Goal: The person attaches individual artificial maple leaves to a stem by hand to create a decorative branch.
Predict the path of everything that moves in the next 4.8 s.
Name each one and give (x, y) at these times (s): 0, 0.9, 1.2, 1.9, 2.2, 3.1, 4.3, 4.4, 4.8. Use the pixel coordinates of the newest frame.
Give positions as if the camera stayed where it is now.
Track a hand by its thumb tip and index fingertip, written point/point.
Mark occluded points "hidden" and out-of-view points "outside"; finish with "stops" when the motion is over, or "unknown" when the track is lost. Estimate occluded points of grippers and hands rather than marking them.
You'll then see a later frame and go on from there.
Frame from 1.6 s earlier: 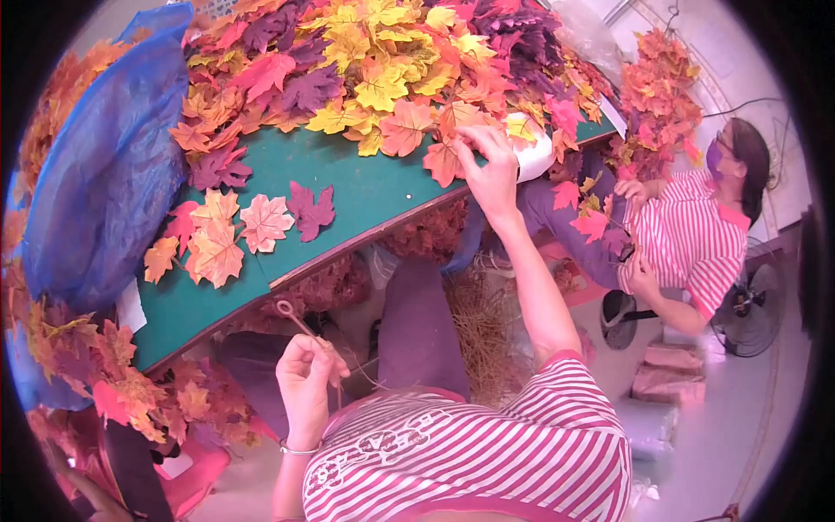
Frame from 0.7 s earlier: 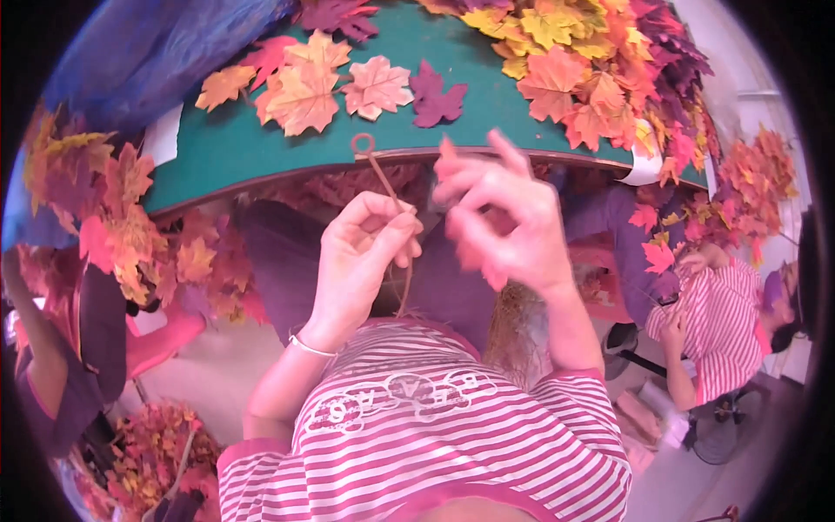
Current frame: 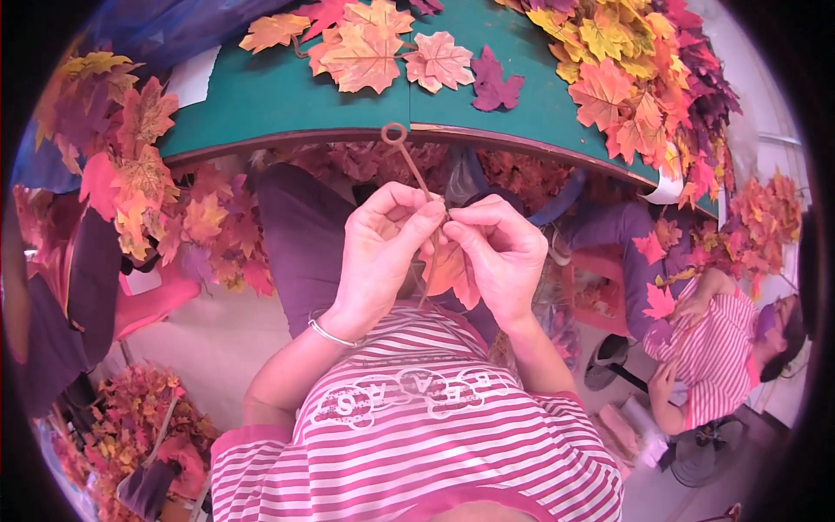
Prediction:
brown branch stem with loop end: (429, 202) (475, 200) (491, 187) (482, 185) (487, 180) (457, 186) (440, 206) (440, 220) (435, 237)
orange maple leaf sprig: (451, 268) (493, 245) (516, 222) (509, 215) (505, 213) (486, 215) (484, 171) (485, 174) (465, 181)
yellow maple leaf sprig: hidden hidden hidden outside outside outside (470, 293) (466, 301) (460, 318)
left hand: (433, 207)/(432, 205) (458, 206)/(470, 196) (477, 192)/(478, 187) (465, 195)/(469, 188) (470, 202)/(477, 190) (446, 203)/(448, 193) (439, 222)/(440, 223) (435, 231)/(440, 235) (428, 243)/(436, 243)
right hand: (448, 227)/(453, 215) (666, 66)/(661, 55) (668, 74)/(671, 81) (587, 9)/(590, 11) (606, 7)/(610, 5) (605, 14)/(606, 14) (459, 249)/(466, 237) (462, 257)/(474, 243) (451, 267)/(463, 255)

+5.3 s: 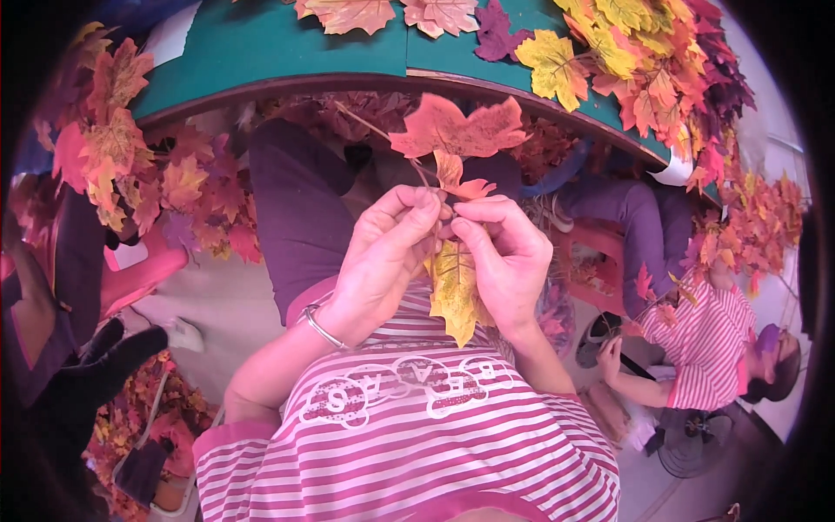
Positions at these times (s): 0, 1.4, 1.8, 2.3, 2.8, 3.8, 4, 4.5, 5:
brown branch stem with loop end: (432, 193) (382, 210) (335, 198) (340, 211) (344, 213) (372, 184) (400, 183) (400, 174) (393, 174)
orange maple leaf sprig: (457, 137) (404, 236) (374, 211) (363, 150) (354, 145) (396, 130) (421, 138) stops
yellow maple leaf sprig: (455, 290) (436, 200) (391, 154) (375, 204) (375, 198) (398, 168) (426, 174) (439, 200) (437, 198)
orange veined maple leaf sprig: hidden outside outside (398, 289) (393, 292) (402, 233) (431, 241) (415, 219) (405, 216)
bright yellow maple leaf sprig: (555, 68) (555, 68) (555, 68) (555, 68) (555, 68) (555, 68) (555, 68) (538, 60) outside
left hand: (426, 199)/(433, 202) (363, 259)/(386, 231) (353, 240)/(353, 235) (347, 217)/(354, 229) (351, 218)/(358, 226) (389, 211)/(399, 214) (403, 232)/(413, 232) (404, 238)/(409, 224) (398, 244)/(402, 224)
right hand: (457, 224)/(460, 215) outside unknown

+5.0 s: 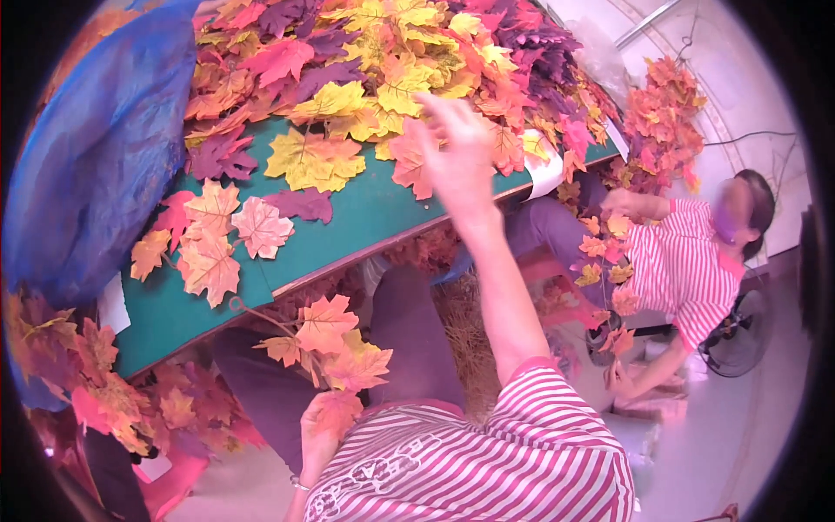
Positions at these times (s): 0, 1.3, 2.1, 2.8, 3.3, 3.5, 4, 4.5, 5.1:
brown branch stem with loop end: (317, 363) (356, 376) (345, 393) (333, 398) (326, 396) (322, 395) (334, 393) (341, 363) (303, 365)
yellow maple leaf sprig: (359, 363) (330, 377) (367, 404) (331, 379) (327, 385) (318, 382) (321, 382) (349, 342) hidden
orange veined maple leaf sprig: (342, 389) (385, 342) (312, 341) (296, 340) (292, 336) (289, 335) (316, 329) (319, 307) hidden
coral maple leaf sprig: hidden (396, 455) (348, 367) (381, 430) (378, 436) (378, 433) (385, 432) (342, 400) (307, 370)
left hand: (348, 412)/(343, 396) (361, 415)/(368, 399) (352, 412)/(357, 407) (336, 404)/(344, 403) (335, 406)/(339, 403) (333, 406)/(338, 401) (346, 404)/(349, 404) (339, 378)/(354, 375) (304, 374)/(303, 360)
right hand: (419, 128)/(423, 102) (366, 441)/(363, 434) (370, 369)/(367, 367) (369, 408)/(364, 399) (361, 410)/(355, 403) (360, 408)/(354, 399) (366, 410)/(363, 403) (357, 384)/(352, 379) (535, 69)/(533, 62)

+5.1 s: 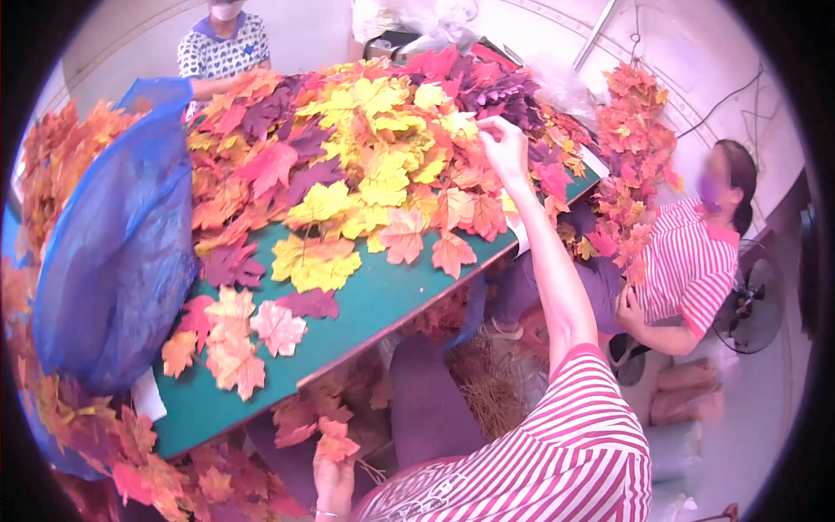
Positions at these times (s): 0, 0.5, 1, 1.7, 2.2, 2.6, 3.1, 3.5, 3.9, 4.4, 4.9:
brown branch stem with loop end: (333, 437) (332, 441) (350, 435) (348, 444) (342, 445) (344, 442) (353, 437) (342, 442) (330, 430) (336, 440) (326, 440)
yellow maple leaf sprig: hidden hidden (321, 385) (315, 417) (309, 418) (303, 413) (300, 403) hidden hidden hidden hidden
coral maple leaf sprig: (337, 441) (341, 441) (375, 431) (337, 429) (334, 433) (345, 428) (358, 425) (321, 416) (308, 397) (291, 413) (287, 443)
yellow-orange pink-tipped leaf sprig: (470, 134) (447, 129) (340, 350) (386, 463) (392, 468) (383, 463) (372, 459) (365, 457) (330, 445) (327, 452) (332, 471)
pale pink maple leaf sprig: (236, 361) (236, 361) (236, 361) (236, 361) (236, 361) (236, 361) (236, 361) (230, 364) (268, 368) (386, 508) (374, 472)
left hand: (334, 445)/(332, 433) (337, 436)/(337, 429) (355, 442)/(355, 441) (353, 447)/(362, 447) (346, 445)/(355, 445) (353, 442)/(358, 443) (362, 442)/(369, 434) (350, 462)/(354, 450) (333, 460)/(332, 449) (343, 465)/(337, 451) (322, 471)/(332, 448)
right hand: (474, 132)/(471, 125) (452, 134)/(460, 134) (378, 318)/(367, 315) (378, 457)/(372, 451) (375, 452)/(368, 447) (375, 445)/(369, 443) (374, 438)/(363, 433) (276, 341)/(260, 328) (246, 328)/(255, 329) (362, 498)/(364, 494) (355, 455)/(354, 448)

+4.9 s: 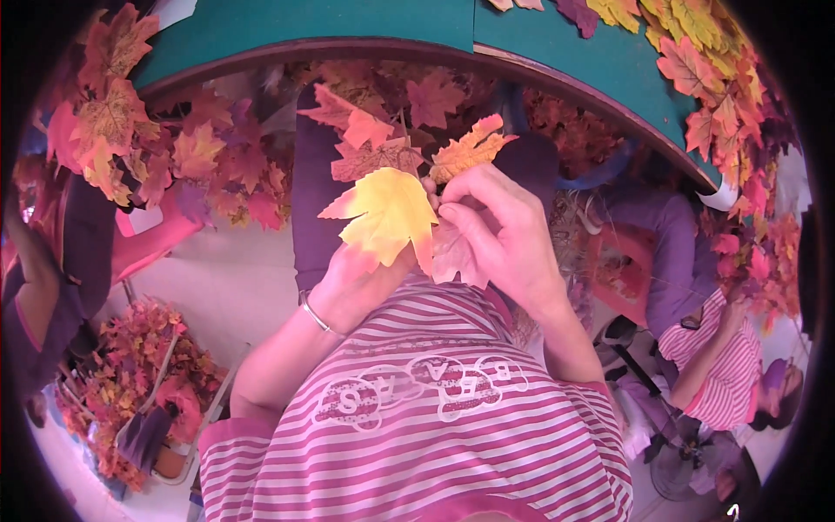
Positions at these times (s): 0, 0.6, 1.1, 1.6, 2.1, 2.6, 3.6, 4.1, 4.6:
brown branch stem with loop end: (417, 163) (405, 169) (407, 162) (446, 159) (476, 180) (463, 187) (455, 185) (457, 183) (467, 190)
coral maple leaf sprig: (359, 133) (345, 144) (356, 145) (403, 130) hidden hidden hidden hidden hidden
yellow-orange pink-tipped leaf sprig: (389, 209) (381, 217) (390, 220) (415, 201) (452, 160) (485, 185) hidden hidden hidden
pale pink maple leaf sprig: (457, 254) (449, 249) (453, 248) (479, 243) (482, 204) hidden hidden hidden hidden
red-orange maple leaf sprig: hidden hidden hidden hidden (703, 136) (688, 127) (466, 255) (465, 251) hidden
left hand: (378, 201)/(412, 179) (416, 228)/(423, 186) (421, 222)/(432, 201) (431, 247)/(438, 223) (444, 208)/(451, 217) (432, 185)/(443, 201) (427, 185)/(452, 186) (442, 193)/(456, 193) (439, 225)/(450, 219)
right hand: (451, 212)/(459, 204) (449, 208)/(452, 194) (450, 207)/(456, 195) (475, 193)/(480, 176) (505, 175)/(511, 165) (708, 102)/(708, 100) (464, 221)/(471, 207) (463, 219)/(468, 210) (466, 228)/(468, 216)

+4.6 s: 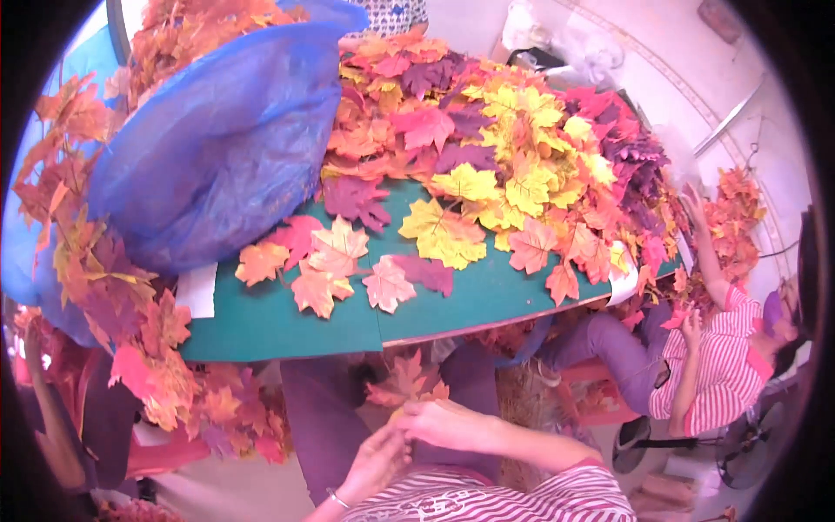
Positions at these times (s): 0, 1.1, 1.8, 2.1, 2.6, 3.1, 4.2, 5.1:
brown branch stem with loop end: (407, 407) (379, 414) (377, 409) (370, 412) (373, 416) (380, 421) (377, 418) (385, 412)
red-orange maple leaf sprig: hidden (400, 421) (398, 416) (394, 413) (393, 391) (400, 388) (398, 382) (411, 383)
purple maple leaf sprig: hidden hidden (448, 157) (480, 171) (413, 473) (417, 463) (411, 458) (418, 455)
left hand: (398, 434)/(405, 428) (373, 434)/(376, 431) (373, 423)/(373, 421) (365, 427)/(366, 425) (372, 430)/(374, 424) (373, 428)/(380, 421) (369, 424)/(378, 417) (377, 426)/(386, 420)
right hand: (411, 432)/(409, 424) (477, 94)/(482, 98) (472, 115)/(471, 124) (469, 141)/(472, 151) (388, 461)/(390, 448) (397, 438)/(396, 428) (395, 432)/(394, 422) (398, 430)/(399, 421)

